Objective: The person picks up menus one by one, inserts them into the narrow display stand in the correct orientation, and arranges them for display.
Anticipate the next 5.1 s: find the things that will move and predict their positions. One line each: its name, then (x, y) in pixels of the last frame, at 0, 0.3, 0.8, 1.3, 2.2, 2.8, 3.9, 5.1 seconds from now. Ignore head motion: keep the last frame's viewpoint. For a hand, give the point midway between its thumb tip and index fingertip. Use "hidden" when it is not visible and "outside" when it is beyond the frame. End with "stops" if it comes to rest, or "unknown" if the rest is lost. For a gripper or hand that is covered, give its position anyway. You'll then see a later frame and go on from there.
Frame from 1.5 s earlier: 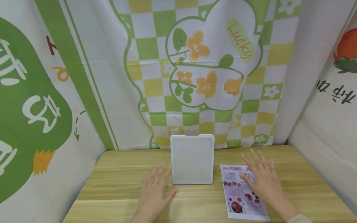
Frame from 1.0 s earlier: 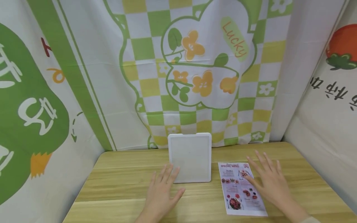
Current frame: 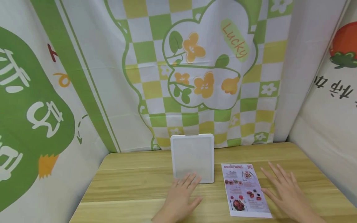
left hand: (196, 185) (201, 185) (211, 186) (218, 192) (229, 197) (228, 197) (228, 194) (222, 186)
right hand: (254, 176) (255, 181) (255, 188) (253, 194) (252, 197) (253, 198) (253, 193) (255, 182)

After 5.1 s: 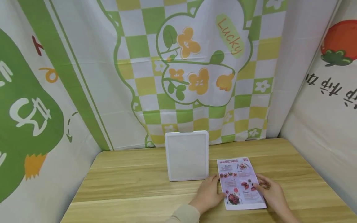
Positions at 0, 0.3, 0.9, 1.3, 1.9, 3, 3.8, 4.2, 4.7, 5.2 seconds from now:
printed restaurant menu sheet: (241, 181) (242, 179) (242, 177) (241, 178) (235, 177) (212, 175) (197, 166) (194, 159) (190, 148) (188, 137)
left hand: (216, 182) (218, 181) (218, 178) (217, 178) (210, 176) (187, 177) (174, 168) (170, 162) (166, 152) (163, 141)
right hand: (248, 178) (250, 177) (254, 175) (254, 177) (248, 179) (226, 174) (212, 166) (209, 161) (204, 150) (202, 139)

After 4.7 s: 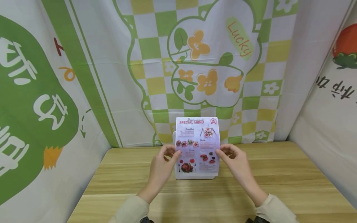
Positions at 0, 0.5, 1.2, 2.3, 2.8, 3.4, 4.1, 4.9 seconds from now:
printed restaurant menu sheet: (197, 147) (196, 136) (195, 121) (194, 103) (192, 103) (191, 104) (191, 110) (191, 122)
left hand: (174, 149) (172, 139) (172, 126) (171, 108) (171, 109) (170, 111) (170, 116) (170, 120)
right hand: (211, 149) (209, 138) (209, 123) (207, 105) (206, 105) (205, 106) (204, 112) (204, 123)

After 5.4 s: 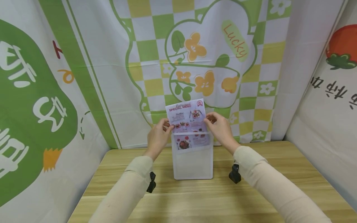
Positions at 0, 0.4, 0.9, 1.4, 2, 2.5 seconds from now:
printed restaurant menu sheet: (188, 126) (190, 131) (191, 136) (191, 142) (192, 149) (192, 153)
left hand: (168, 123) (168, 119) (170, 123) (170, 121) (172, 128) (172, 132)
right hand: (199, 119) (201, 124) (201, 122) (200, 123) (200, 126) (201, 131)

